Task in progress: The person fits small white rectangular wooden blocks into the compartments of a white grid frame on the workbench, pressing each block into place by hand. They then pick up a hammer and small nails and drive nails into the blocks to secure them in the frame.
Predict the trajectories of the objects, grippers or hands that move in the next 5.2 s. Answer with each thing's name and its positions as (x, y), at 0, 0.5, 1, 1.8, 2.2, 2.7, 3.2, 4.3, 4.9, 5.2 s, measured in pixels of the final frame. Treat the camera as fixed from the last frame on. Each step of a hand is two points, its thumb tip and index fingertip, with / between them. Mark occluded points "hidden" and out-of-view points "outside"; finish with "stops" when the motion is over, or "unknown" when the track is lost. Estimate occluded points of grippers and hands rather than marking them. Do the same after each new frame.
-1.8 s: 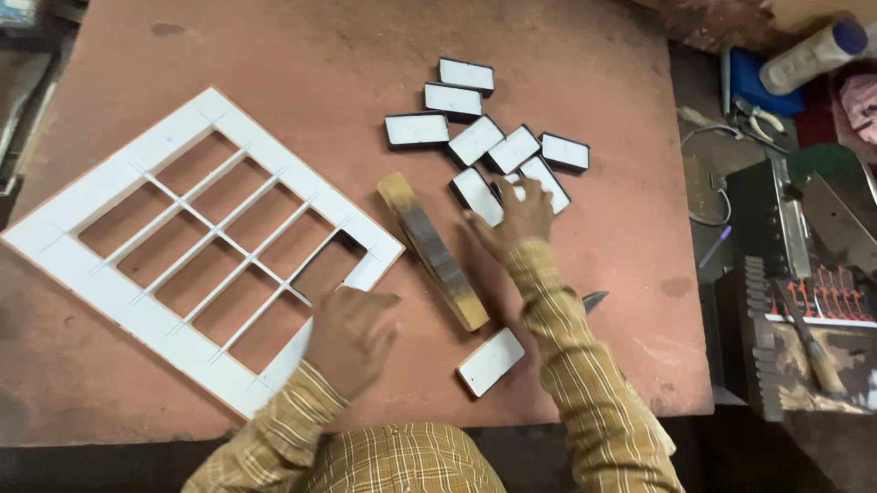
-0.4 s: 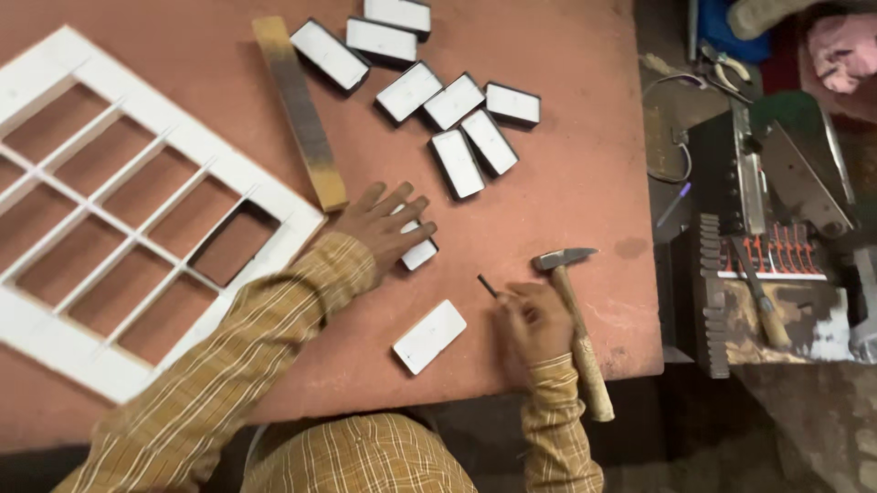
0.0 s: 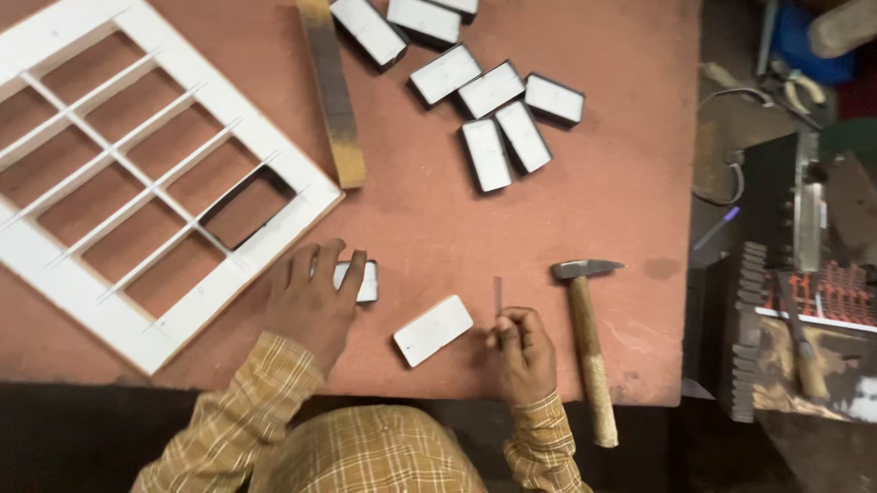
hammer: (589, 342) (574, 309) (612, 351) (553, 337) (524, 310) stops
thin metal punch: (499, 299) (314, 258) (340, 254) (342, 257) (416, 347) (509, 268) (516, 259) stops
white wooden block: (354, 281) (315, 284) (315, 284) (315, 284) (315, 284) (330, 280) (361, 343) hidden (346, 325) (346, 325)
black rectangular metal band: (355, 282) (314, 286) (314, 286) (314, 286) (314, 286) (328, 280) (359, 340) (161, 295) outside (43, 67)
left hand: (359, 311)/(364, 261) (330, 261)/(324, 256) (354, 257)/(347, 252) (356, 260)/(346, 254) (419, 331)/(407, 296) (356, 300)/(329, 263) (367, 339)/(374, 320) (243, 312)/(238, 290) (34, 92)/(54, 68) (72, 113)/(91, 98)
right hand: (499, 317)/(496, 318) (542, 315)/(578, 291) (601, 360)/(589, 355) (540, 338)/(566, 328) (445, 332)/(440, 308) (513, 283)/(530, 267) (396, 328)/(396, 309) (272, 308)/(237, 248) (137, 72)/(59, 22) (171, 83)/(98, 32)

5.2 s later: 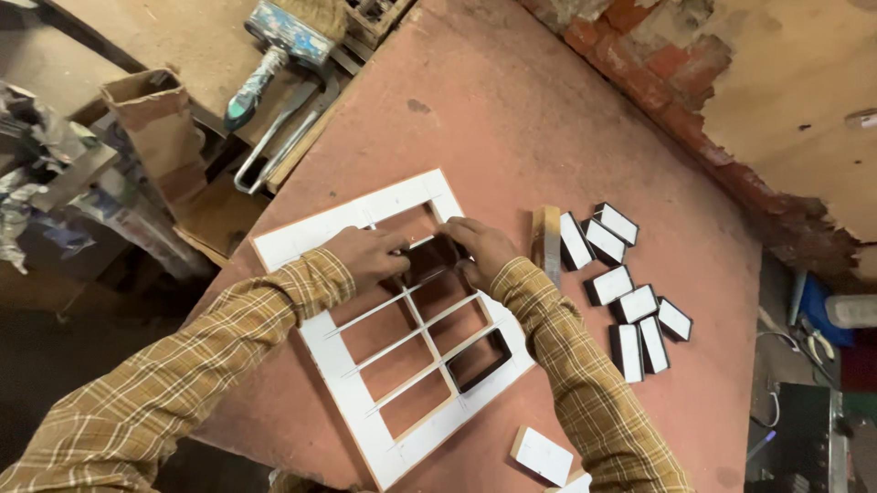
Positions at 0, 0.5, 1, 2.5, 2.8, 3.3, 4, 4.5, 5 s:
long wooden stick with dark middle: (547, 246) (546, 267) (520, 252) (503, 283) (516, 284) (527, 293) stops
white wooden block: (574, 240) (574, 240) (574, 240) (574, 240) (574, 240) (567, 234) (482, 457) (475, 455) (474, 462)
black rectangular metal band: (573, 241) (573, 241) (573, 241) (573, 241) (573, 241) (562, 233) (479, 453) (478, 447) (397, 347)
left hand: (395, 270)/(413, 264) (396, 270)/(406, 267) (391, 268)/(405, 268) (349, 239)/(342, 204) (356, 238)/(351, 201) (379, 233)/(360, 192) (465, 483)/(470, 408) (441, 480)/(447, 445) (376, 375)/(377, 335)
right hand: (458, 262)/(432, 222) (519, 271)/(571, 248) (513, 289)/(547, 245) (500, 332)/(523, 291) (513, 328)/(541, 292) (556, 244)/(591, 216) (484, 473)/(497, 439) (466, 491)/(519, 414) (428, 358)/(415, 314)

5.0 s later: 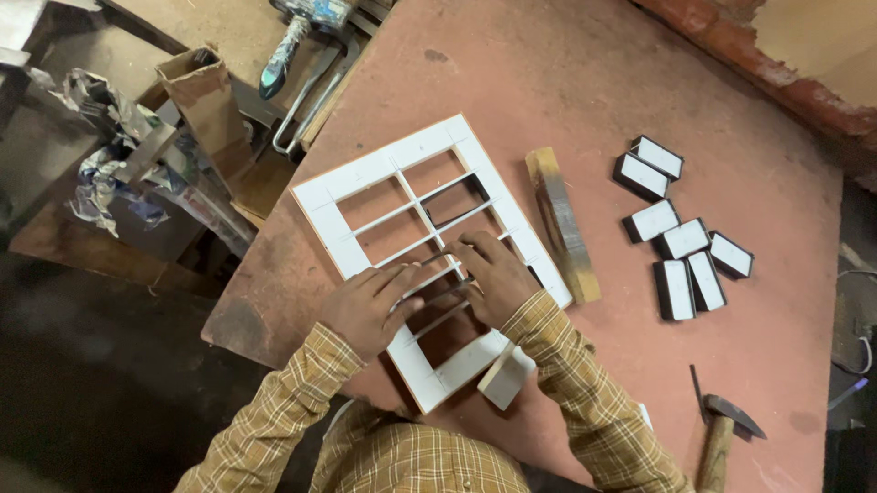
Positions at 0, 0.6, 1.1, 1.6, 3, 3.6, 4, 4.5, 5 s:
long wooden stick with dark middle: (562, 226) (562, 226) (562, 226) (570, 239) (463, 359) (476, 342) (606, 262) (627, 250) (627, 250)
black rectangular metal band: (436, 282) (413, 275) (439, 305) (438, 302) (431, 305) stops
white wooden block: (677, 289) (677, 289) (677, 289) (677, 289) (677, 289) (677, 289) (681, 288) (661, 313) (516, 433)
black rectangular metal band: (674, 290) (674, 290) (674, 290) (674, 290) (674, 290) (674, 290) (676, 288) (651, 310) (510, 424)
left hand: (416, 303)/(414, 266) (395, 307)/(385, 296) (418, 344)/(408, 333) (405, 343)/(406, 329) (392, 385)/(382, 343) (415, 398)/(402, 368) (408, 294)/(394, 271) (497, 346)/(491, 313) (510, 424)/(514, 392)
right hand: (465, 287)/(448, 244) (449, 276)/(426, 234) (471, 318)/(459, 267) (578, 281)/(574, 289) (485, 415)/(507, 374) (491, 397)/(507, 347) (633, 288)/(666, 268) (652, 335)/(684, 343) (539, 432)/(527, 400)

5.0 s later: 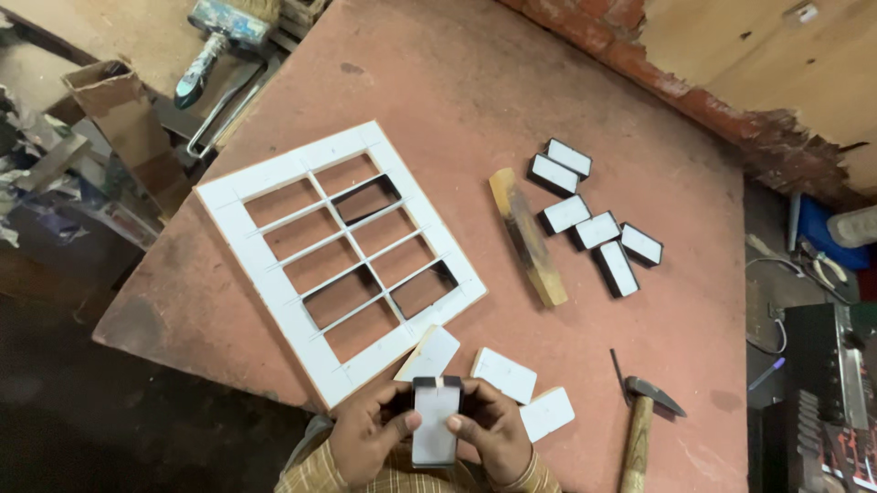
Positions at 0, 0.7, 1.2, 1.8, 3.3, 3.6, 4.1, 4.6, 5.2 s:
long wooden stick with dark middle: (528, 237) (528, 237) (528, 237) (528, 237) (512, 213) (520, 223) (452, 273) (352, 216) (345, 213)
white wooden block: (504, 374) (504, 374) (505, 388) (583, 378) stops
white wooden block: (545, 414) (545, 414) (525, 436) (573, 433) stops
white wooden block: (429, 356) (429, 356) (449, 356) (527, 365) stops
white wooden block: (436, 425) (447, 394) (498, 371) (592, 368) stops
black rectangular metal band: (437, 420) (352, 373) (403, 355) (485, 357) (278, 206) (280, 202) (290, 206) (297, 209) (280, 198)
left hand: (421, 411)/(431, 382) (380, 387)/(369, 375) (430, 380)/(431, 340) (479, 384)/(483, 375) (250, 219)/(289, 209) (237, 232)/(291, 211) (242, 226)/(261, 221) (250, 223)/(251, 221) (241, 194)/(254, 164)
right hand: (453, 418)/(447, 391) (434, 406)/(457, 354) (504, 398)/(515, 347) (470, 395)/(480, 351) (505, 230)/(555, 211) (510, 228)/(525, 238) (425, 318)/(441, 294) (364, 275)/(394, 221) (351, 278)/(379, 221)

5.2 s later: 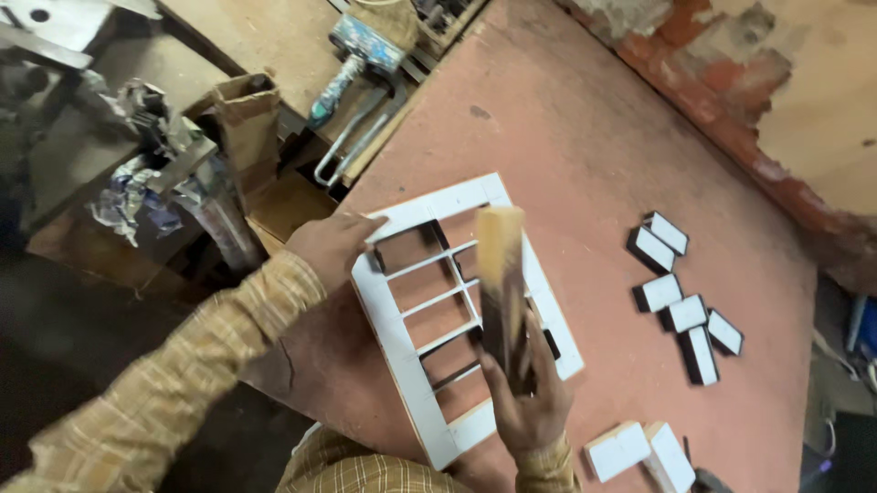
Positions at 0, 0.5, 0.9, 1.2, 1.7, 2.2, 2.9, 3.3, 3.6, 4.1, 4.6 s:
white grid frame: (463, 308) (461, 307) (459, 308) (459, 305) (455, 310) (436, 300) (460, 310) stops
long wooden stick with dark middle: (503, 299) (509, 300) (432, 287) (410, 288) (476, 287) (613, 334) stops
white wooden block: (660, 293) (660, 293) (660, 293) (660, 293) (660, 293) (660, 293) (629, 405) (557, 489) outside (657, 455) (659, 481)
black rectangular metal band: (658, 294) (658, 294) (658, 294) (658, 294) (658, 294) (658, 294) (616, 401) (550, 480) (562, 466) (508, 434) (440, 306)
left hand: (374, 240)/(390, 211) (343, 245)/(362, 208) (339, 251)/(359, 214) (336, 249)/(358, 212) (347, 249)/(360, 216) (389, 245)/(385, 198) (572, 472)/(555, 415) (565, 486)/(558, 455) (579, 489)/(568, 468) (514, 456)/(508, 463) (399, 339)/(409, 307)
right hand: (486, 356)/(532, 310) (484, 349)/(534, 310) (445, 342)/(465, 292) (427, 349)/(446, 300) (475, 345)/(501, 303) (628, 332)/(670, 316) (607, 453)/(658, 362) (560, 473)/(554, 442) outside/(564, 444) (621, 450)/(665, 422) (472, 322)/(468, 276)

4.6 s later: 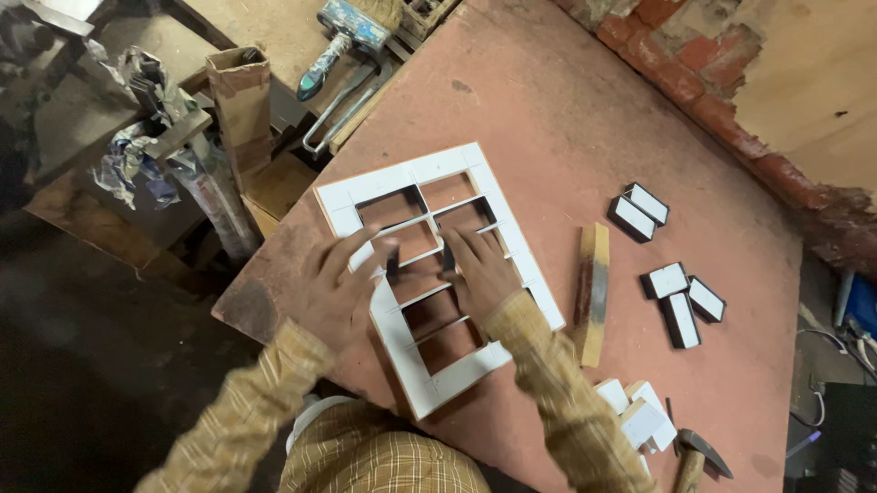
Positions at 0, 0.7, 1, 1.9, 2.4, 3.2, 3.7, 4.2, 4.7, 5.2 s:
white grid frame: (438, 267) (438, 267) (438, 267) (438, 267) (438, 267) (444, 271) (444, 268) (441, 262) (435, 252) (431, 248)
long wooden stick with dark middle: (592, 294) (592, 294) (592, 294) (592, 294) (592, 284) (487, 294) (438, 279) (476, 256) (463, 277) (587, 274)
black rectangular metal band: (419, 257) (403, 241) (411, 237) (410, 236) (411, 242) (414, 245) (407, 232) stops
left hand: (377, 281)/(384, 246) (373, 248)/(380, 245) (364, 246)/(368, 248) (359, 247)/(363, 249) (371, 257)/(389, 241) (388, 270)/(383, 271) (441, 428)/(422, 343) (428, 406)/(419, 345) (416, 397)/(412, 332) (420, 399)/(413, 326)
right hand: (451, 276)/(446, 230) (425, 254)/(408, 221) (383, 265)/(387, 259) (377, 256)/(386, 253) (522, 283)/(570, 256) (501, 355)/(520, 311) (461, 341)/(479, 293) (487, 315)/(515, 278) (477, 334)/(503, 295) (593, 313)/(611, 299)

